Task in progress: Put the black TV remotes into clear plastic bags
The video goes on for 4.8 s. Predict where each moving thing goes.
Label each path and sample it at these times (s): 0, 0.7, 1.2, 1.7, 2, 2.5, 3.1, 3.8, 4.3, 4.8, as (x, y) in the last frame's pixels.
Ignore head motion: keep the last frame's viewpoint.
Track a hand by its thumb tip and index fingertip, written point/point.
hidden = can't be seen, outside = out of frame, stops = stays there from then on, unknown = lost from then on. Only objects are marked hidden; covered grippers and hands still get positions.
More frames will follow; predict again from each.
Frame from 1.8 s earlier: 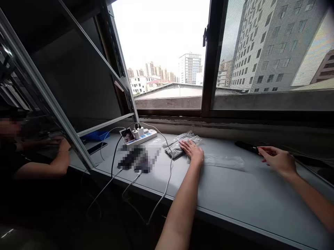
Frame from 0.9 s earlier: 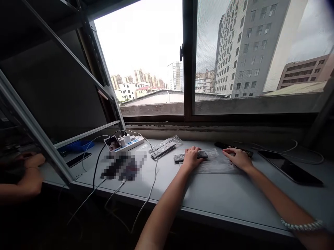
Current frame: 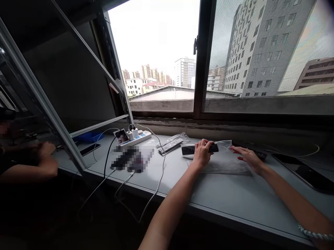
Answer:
black TV remote: (200, 149) (208, 150) (211, 147) (231, 145) (245, 148) (243, 148) (230, 151) (238, 149) (235, 150) (235, 150)
clear plastic bag: (206, 148) (214, 150) (216, 148) (207, 147) (201, 142) (209, 158) (206, 156) (207, 154) (209, 155) (206, 158)
left hand: (213, 153)/(214, 143) (222, 156)/(226, 146) (213, 151)/(221, 144) (209, 150)/(214, 143) (204, 144)/(202, 135) (230, 176)/(224, 153) (215, 163)/(220, 153) (214, 152)/(219, 150) (211, 155)/(219, 147) (221, 163)/(215, 160)
right hand: (232, 147)/(228, 149) (229, 151)/(227, 154) (231, 150)/(231, 153) (249, 141)/(245, 147) (268, 143)/(265, 143) (263, 146)/(258, 142) (233, 155)/(240, 153) (230, 148)/(227, 145) (230, 152)/(224, 153) (225, 164)/(223, 164)

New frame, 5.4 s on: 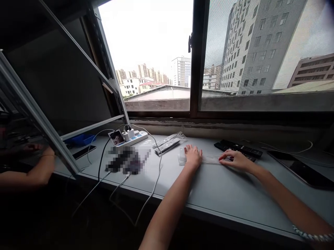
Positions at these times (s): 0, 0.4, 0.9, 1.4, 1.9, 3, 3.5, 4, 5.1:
black TV remote: (168, 147) (168, 147) (168, 147) (168, 147) (168, 148) (176, 149) (187, 140) (198, 144) (203, 149)
clear plastic bag: (170, 146) (170, 146) (170, 146) (170, 146) (171, 147) (180, 148) (193, 138) (205, 145) (208, 149)
left hand: (202, 150)/(198, 151) (199, 147)/(195, 150) (194, 149)/(193, 150) (194, 150)/(192, 150) (179, 148)/(173, 141) (182, 149)/(177, 142) (189, 142)/(193, 132) (199, 150)/(205, 140) (212, 154)/(213, 141)
right hand: (220, 162)/(219, 162) (220, 156)/(219, 161) (223, 160)/(217, 160) (227, 156)/(218, 154) (228, 155)/(220, 153) (228, 155)/(220, 154) (227, 149)/(223, 142) (231, 142)/(231, 143) (224, 150)/(220, 151)

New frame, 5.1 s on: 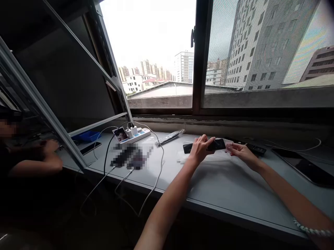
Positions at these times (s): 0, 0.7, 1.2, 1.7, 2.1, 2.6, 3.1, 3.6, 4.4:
black TV remote: (204, 146) (207, 147) (206, 145) (235, 141) (239, 140) (235, 147) (229, 148) (231, 150) (231, 150)
clear plastic bag: (209, 146) (212, 147) (211, 146) (207, 143) (204, 147) (202, 152) (203, 156) (201, 157) (196, 156)
left hand: (213, 151)/(215, 138) (216, 153)/(218, 142) (211, 151)/(216, 141) (208, 149)/(204, 140) (208, 140)/(200, 143) (204, 145)/(203, 146) (210, 153)/(208, 150) (206, 148)/(201, 153) (205, 149)/(201, 150)
right hand: (226, 147)/(222, 147) (228, 146)/(226, 149) (226, 146)/(223, 146) (257, 133)/(243, 132) (264, 135)/(258, 132) (231, 149)/(235, 144) (230, 150)/(227, 144) (216, 161)/(213, 157) (215, 162)/(214, 161)

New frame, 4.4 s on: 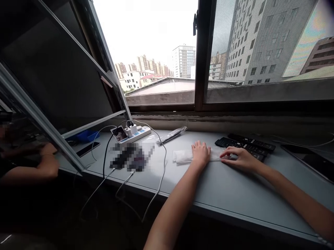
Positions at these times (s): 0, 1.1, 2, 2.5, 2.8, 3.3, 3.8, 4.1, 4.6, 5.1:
black TV remote: (172, 137) (172, 137) (172, 137) (172, 137) (172, 137) (171, 137) (182, 142) (181, 141) (206, 139) (211, 144)
clear plastic bag: (174, 135) (174, 135) (174, 135) (174, 135) (174, 135) (173, 135) (185, 140) (185, 140) (213, 138) (216, 144)
left hand: (210, 148)/(205, 148) (211, 145)/(210, 145) (213, 148)/(213, 148) (218, 145)/(217, 144) (197, 132)/(195, 130) (179, 138)/(171, 133) (187, 140)/(184, 135) (189, 141)/(190, 136) (214, 145)/(221, 132) (225, 151)/(227, 140)
right hand: (222, 161)/(220, 159) (224, 158)/(220, 156) (224, 156)/(220, 157) (224, 154)/(220, 154) (224, 154)/(219, 147) (223, 155)/(217, 151) (225, 153)/(220, 151) (228, 150)/(223, 148) (242, 135)/(240, 135) (234, 144)/(234, 151)

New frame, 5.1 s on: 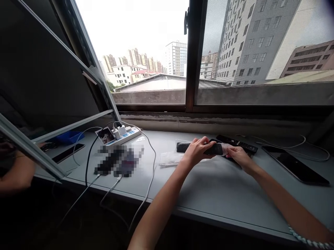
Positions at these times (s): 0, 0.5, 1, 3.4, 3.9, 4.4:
black TV remote: (200, 148) (200, 149) (200, 148) (224, 148) (223, 150) (217, 153)
clear plastic bag: (183, 160) (183, 160) (183, 160) (163, 154) stops
clear plastic bag: (205, 148) (206, 148) (206, 148) (167, 148) stops
left hand: (213, 155)/(215, 144) (214, 154)/(217, 143) (213, 153)/(217, 143) (175, 139)/(167, 136) (180, 143)/(175, 136) (173, 145)/(173, 138)
right hand: (222, 148)/(221, 154) (223, 148)/(220, 150) (224, 149)/(221, 150) (242, 138)/(241, 143) (238, 139)/(239, 145) (227, 144)/(229, 144)

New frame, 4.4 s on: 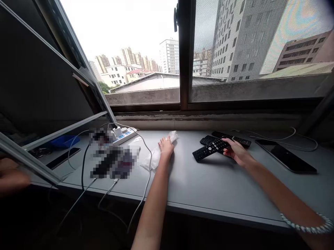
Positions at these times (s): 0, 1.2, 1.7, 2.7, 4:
black TV remote: (212, 149) (204, 153) (205, 154) (215, 129) (219, 140)
clear plastic bag: (158, 154) (149, 152) stops
clear plastic bag: (162, 149) (161, 137) (181, 144) (178, 137) (179, 146)
left hand: (170, 144)/(169, 137) (165, 134)/(167, 126) (188, 147)/(190, 148) (186, 136)/(187, 138) (199, 148)/(198, 144)
right hand: (222, 140)/(223, 140) (209, 147)/(210, 146) (212, 145)/(211, 147) (223, 138)/(220, 131) (238, 131)/(234, 132)

